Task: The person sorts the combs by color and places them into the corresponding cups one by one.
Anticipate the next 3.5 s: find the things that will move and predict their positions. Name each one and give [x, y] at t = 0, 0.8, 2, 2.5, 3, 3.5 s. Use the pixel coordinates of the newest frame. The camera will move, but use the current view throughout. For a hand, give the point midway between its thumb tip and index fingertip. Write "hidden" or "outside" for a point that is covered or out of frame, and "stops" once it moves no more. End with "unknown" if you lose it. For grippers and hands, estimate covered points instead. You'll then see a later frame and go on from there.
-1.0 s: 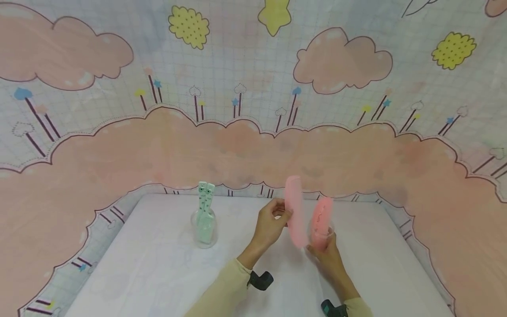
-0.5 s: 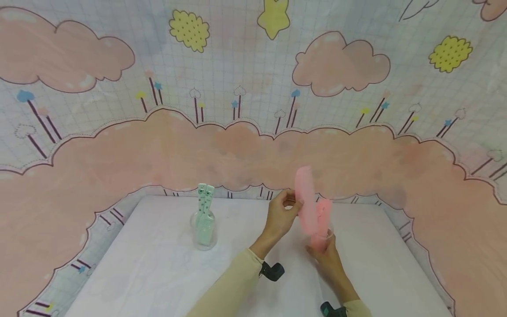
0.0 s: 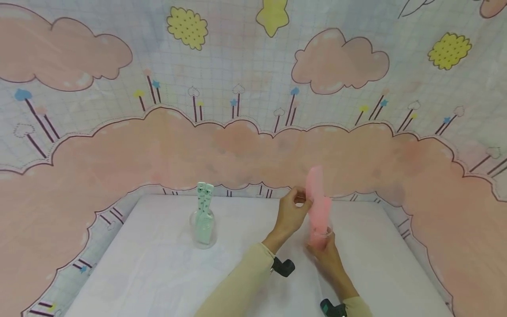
light pink comb: [315, 198] [320, 210] [322, 222] stops
left hand: [306, 196] [310, 204] [313, 220] [311, 221] [293, 216] [275, 219]

